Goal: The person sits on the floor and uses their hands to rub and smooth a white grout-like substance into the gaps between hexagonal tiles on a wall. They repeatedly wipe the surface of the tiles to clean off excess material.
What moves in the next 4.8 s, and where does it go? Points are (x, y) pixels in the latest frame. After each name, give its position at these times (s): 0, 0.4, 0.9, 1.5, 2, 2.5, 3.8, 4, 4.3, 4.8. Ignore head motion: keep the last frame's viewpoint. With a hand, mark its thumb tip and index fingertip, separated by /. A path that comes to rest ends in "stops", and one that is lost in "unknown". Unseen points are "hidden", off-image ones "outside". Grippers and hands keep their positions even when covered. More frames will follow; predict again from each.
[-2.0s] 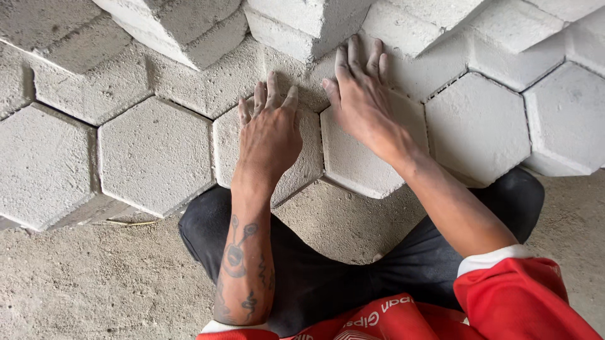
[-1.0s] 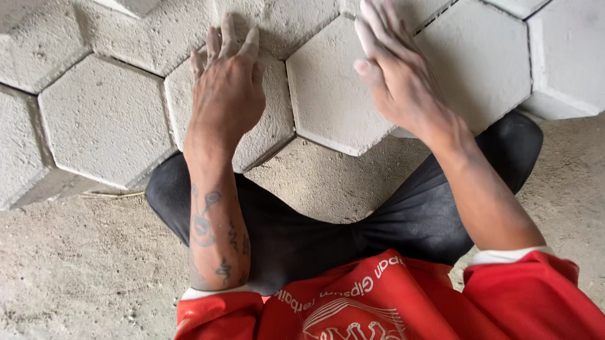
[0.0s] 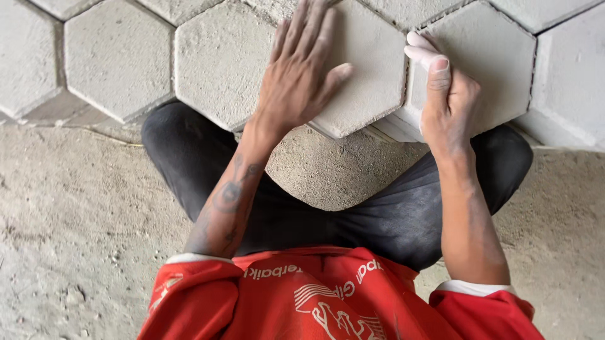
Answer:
left hand: (351, 69)/(331, 10) (320, 84)/(280, 29) (245, 53)/(231, 10) (188, 37)/outside (178, 25)/(180, 12) (193, 26)/(191, 2) (185, 26)/(189, 4) (173, 17)/outside (145, 4)/outside (154, 10)/outside
right hand: (440, 61)/(412, 46) (463, 61)/(422, 46) (442, 53)/(422, 37) (214, 51)/(253, 14) outside (218, 24)/outside (199, 58)/(228, 2) (202, 20)/outside (193, 16)/outside (180, 11)/outside

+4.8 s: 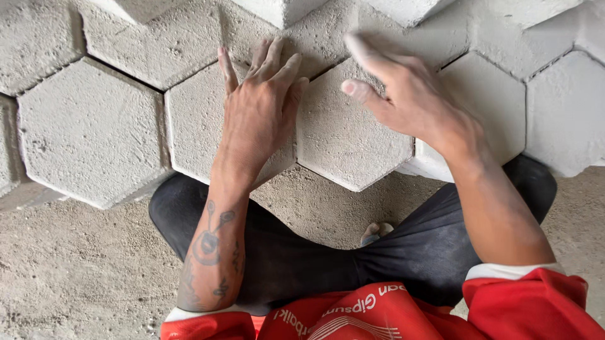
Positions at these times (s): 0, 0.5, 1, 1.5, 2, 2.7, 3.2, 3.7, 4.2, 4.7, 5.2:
left hand: (304, 82)/(301, 59) (304, 79)/(301, 68) (296, 77)/(292, 72) (297, 82)/(298, 63) (306, 88)/(300, 88) (293, 81)/(278, 100) (278, 81)/(268, 93) (312, 91)/(309, 72) (274, 70)/(274, 53) (257, 66)/(255, 46) (256, 71)/(261, 49)
right hand: (348, 85)/(351, 34) (343, 124)/(357, 58) (347, 104)/(332, 72) (354, 119)/(353, 70) (364, 202)/(342, 159) (354, 235)/(342, 162) (314, 223)/(288, 143) (367, 241)/(339, 182) (335, 67)/(379, 24) (303, 52)/(372, 13) (305, 49)/(324, 5)

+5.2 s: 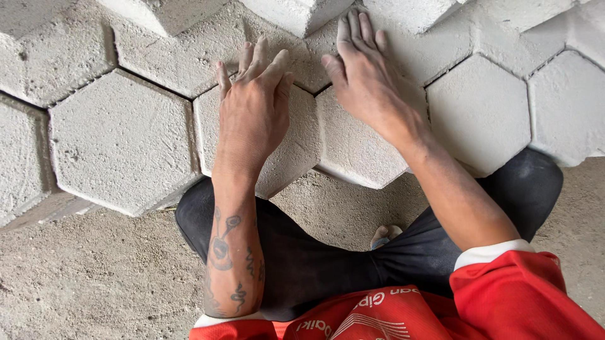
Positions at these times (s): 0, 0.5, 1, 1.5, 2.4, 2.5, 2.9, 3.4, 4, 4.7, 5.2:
left hand: (288, 77)/(290, 57) (289, 75)/(290, 57) (291, 75)/(294, 61) (288, 75)/(287, 55) (294, 74)/(292, 65) (301, 80)/(301, 60) (307, 80)/(306, 62) (316, 83)/(314, 66) (452, 126)/(442, 81) (461, 110)/(457, 85) (464, 111)/(445, 85)
right hand: (326, 57)/(343, 17) (339, 83)/(327, 53) (335, 100)/(327, 76) (313, 96)/(304, 70) (343, 90)/(344, 76) (348, 83)/(354, 53) (347, 115)/(329, 99) (369, 191)/(346, 158) (532, 105)/(492, 83) (560, 103)/(503, 85) (553, 103)/(499, 86)

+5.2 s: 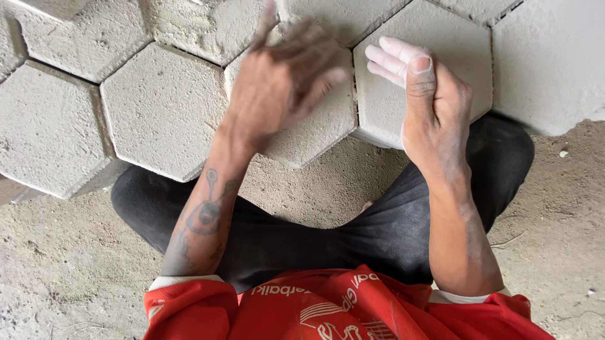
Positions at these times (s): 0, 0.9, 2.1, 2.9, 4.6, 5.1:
left hand: (345, 79)/(345, 45) (337, 76)/(324, 15) (268, 72)/(271, 49) (166, 69)/(158, 95) (183, 75)/(154, 108) (169, 86)/(147, 109)
right hand: (419, 62)/(384, 43) (407, 64)/(372, 52) (342, 89)/(337, 56) (226, 165)/(221, 133) (228, 166)/(241, 99) (166, 152)/(205, 97)

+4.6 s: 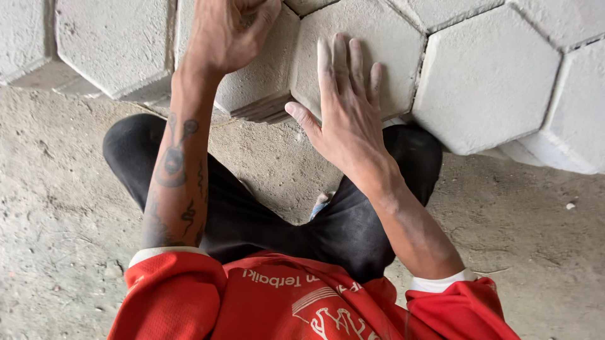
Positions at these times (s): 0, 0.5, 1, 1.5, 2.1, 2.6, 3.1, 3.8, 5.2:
left hand: (273, 2)/(239, 25) (256, 9)/(229, 25) (209, 8)/(206, 19) (224, 16)/(238, 0) (232, 17)/(240, 4) (234, 18)/(242, 6) (226, 1)/outside outside outside
right hand: (286, 103)/(322, 41) (236, 70)/(284, 31) (239, 77)/(281, 23) (247, 96)/(271, 43) (248, 103)/(258, 79) (246, 109)/(254, 70) (270, 6)/outside outside (236, 13)/outside

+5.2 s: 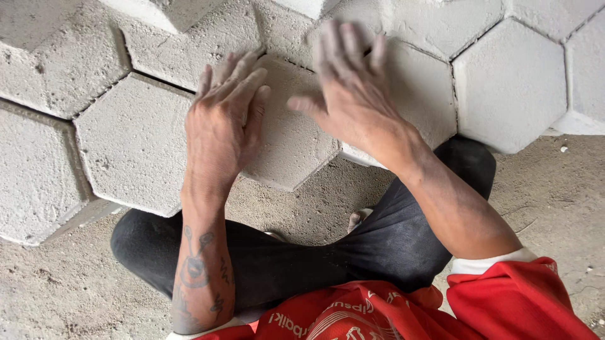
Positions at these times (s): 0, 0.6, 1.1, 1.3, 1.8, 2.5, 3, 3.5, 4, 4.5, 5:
left hand: (266, 88)/(268, 74) (207, 84)/(212, 69) (202, 81)/(207, 80) (206, 83)/(212, 77) (212, 82)/(218, 79) (215, 82)/(224, 73) (219, 82)/(224, 74) (226, 83)/(229, 72) (230, 85)/(232, 75) (228, 89)/(227, 94) (231, 95)/(234, 89)
right hand: (289, 101)/(316, 35) (242, 75)/(260, 24) (245, 42)/(246, 4) (229, 49)/outside (239, 56)/(272, 35) (248, 87)/(250, 17) (258, 78)/(266, 24) (270, 107)/(271, 47) (272, 107)/(301, 40) (247, 104)/(262, 43) (256, 130)/(286, 54)

